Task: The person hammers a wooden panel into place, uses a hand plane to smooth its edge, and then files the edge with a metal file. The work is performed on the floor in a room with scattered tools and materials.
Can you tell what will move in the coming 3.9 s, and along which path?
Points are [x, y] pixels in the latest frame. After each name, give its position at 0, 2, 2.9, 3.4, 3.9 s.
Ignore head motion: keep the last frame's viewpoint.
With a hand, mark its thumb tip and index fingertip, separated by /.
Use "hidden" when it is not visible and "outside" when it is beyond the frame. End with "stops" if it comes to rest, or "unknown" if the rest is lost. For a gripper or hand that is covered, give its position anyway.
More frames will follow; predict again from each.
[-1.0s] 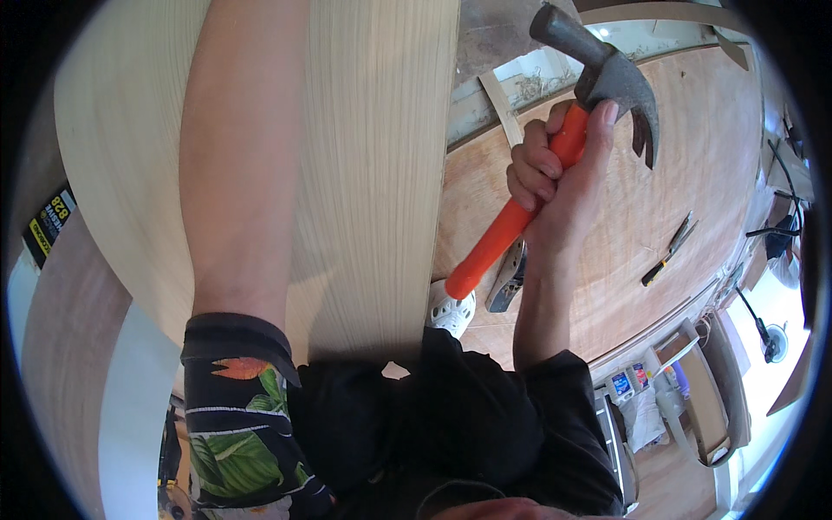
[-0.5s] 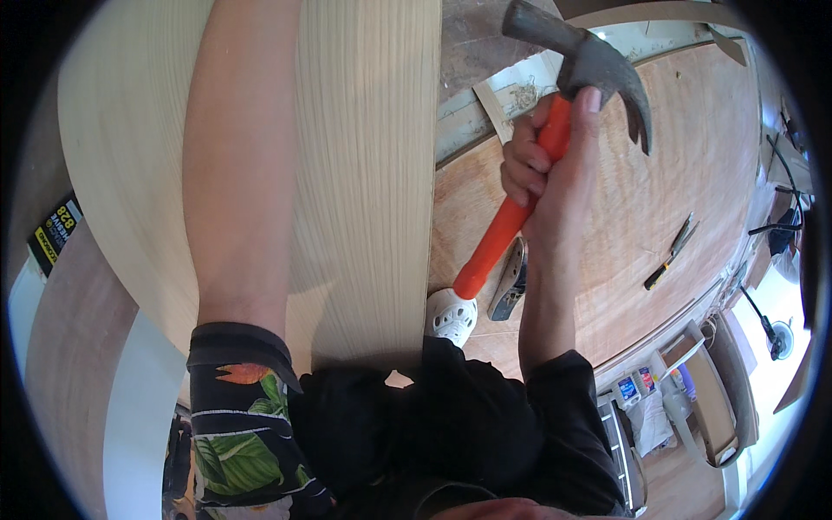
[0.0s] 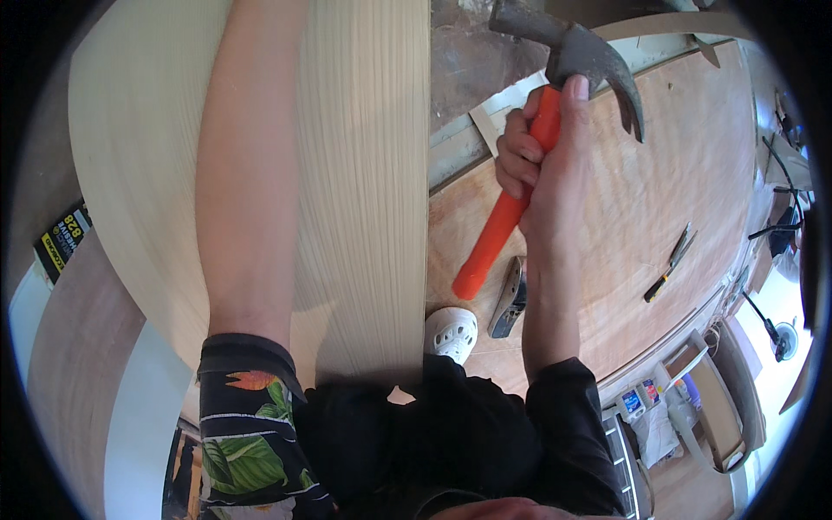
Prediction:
orange-handled claw hammer: [543, 130] [513, 79] [528, 32] [576, 105] [494, 325]
light wood-grain panel: [318, 162] [252, 149] [247, 150] [259, 153] [276, 252]
right hand: [566, 77]/[513, 122] outside outside outside [512, 309]/[483, 305]

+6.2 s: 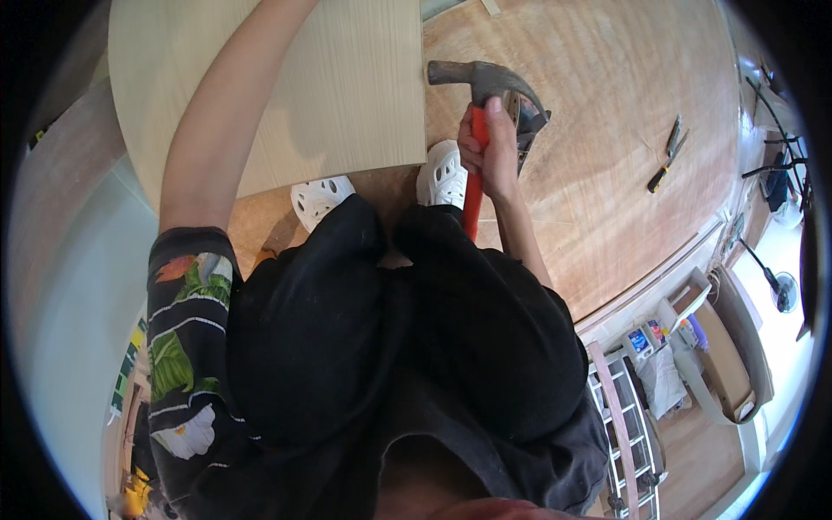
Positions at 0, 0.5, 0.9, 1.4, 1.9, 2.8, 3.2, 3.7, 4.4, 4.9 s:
orange-handled claw hammer: [480, 130] [488, 99] [477, 96] [481, 86] [486, 60] [471, 58] [461, 75] [489, 23] outside [470, 11]
light wood-grain panel: [279, 58] [277, 61] [277, 67] [275, 66] [273, 66] [261, 51] [255, 44] [254, 41] [249, 32] [249, 25]
right hand: [506, 96]/[470, 120] [503, 64]/[468, 93] [501, 56]/[466, 84] [502, 44]/[468, 75] [506, 17]/[469, 44] [491, 7]/[457, 38] [491, 38]/[454, 69] outside/[468, 14] outside outside

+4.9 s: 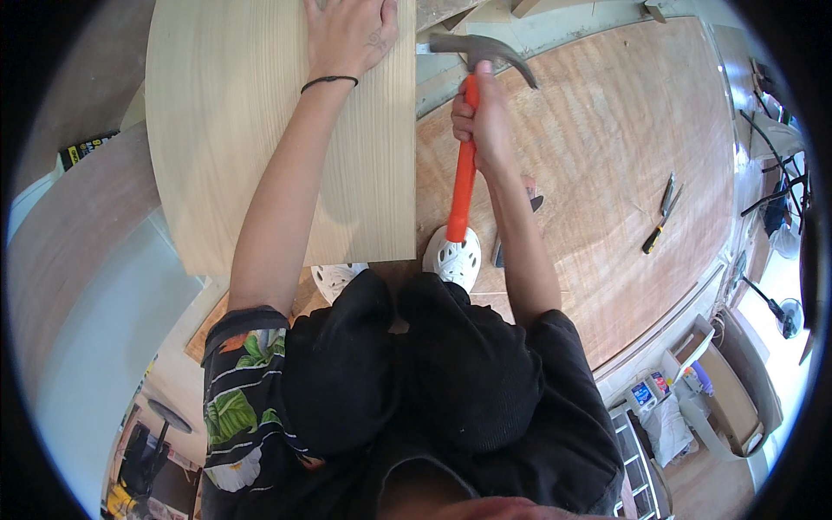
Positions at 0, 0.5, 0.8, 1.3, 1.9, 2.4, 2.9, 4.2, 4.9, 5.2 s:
orange-handled claw hammer: [471, 109] [461, 75] [470, 88] [472, 74] [504, 103] [546, 154] [493, 124] [486, 103] [580, 206] [577, 201]
left hand: outside outside outside outside outside [400, 28]/outside [335, 33]/outside unknown
right hand: [481, 61]/[459, 92] [480, 24]/[458, 54] [482, 36]/[461, 65] [476, 18]/[455, 49] [518, 66]/[496, 78] [535, 130]/[550, 136] [521, 82]/[485, 94] [498, 46]/[467, 72] [572, 184]/[582, 184] [567, 188]/[578, 186]

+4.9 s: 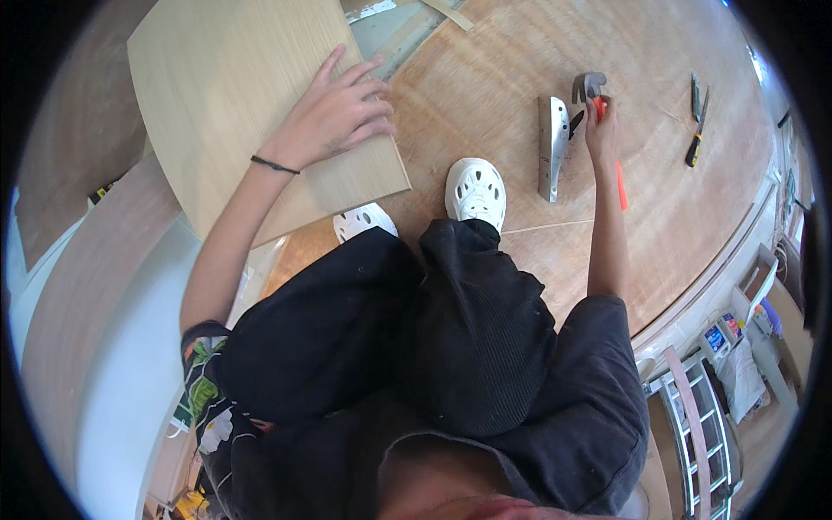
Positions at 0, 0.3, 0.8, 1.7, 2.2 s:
light wood-grain panel: [254, 91] [255, 100] [256, 103] [278, 84] [286, 81]
left hand: [386, 127]/[387, 104] [389, 138]/[376, 118] [403, 177]/[391, 154] [216, 179]/[201, 185] outside
right hand: [586, 97]/[598, 97] [586, 106]/[597, 102] [564, 105]/[576, 96] [428, 39]/[430, 24] [539, 154]/[564, 155]

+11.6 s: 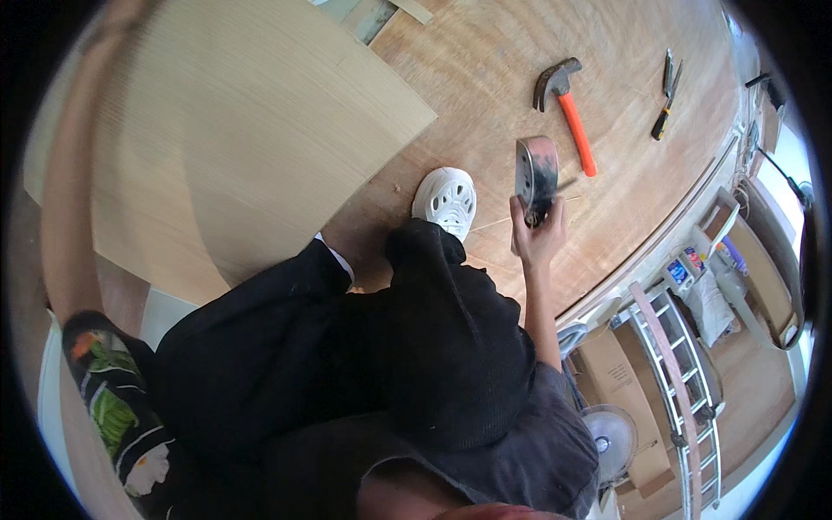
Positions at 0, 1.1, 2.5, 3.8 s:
light wood-grain panel: [221, 130] [215, 140] [162, 121] [179, 118]
metal hand plane: [537, 179] [484, 42] [494, 73] [494, 73]
left hand: outside [416, 119]/[388, 86] outside unknown
right hand: [510, 196]/[538, 197] [464, 67]/[503, 68] [389, 90]/[371, 77] [576, 95]/[585, 96]

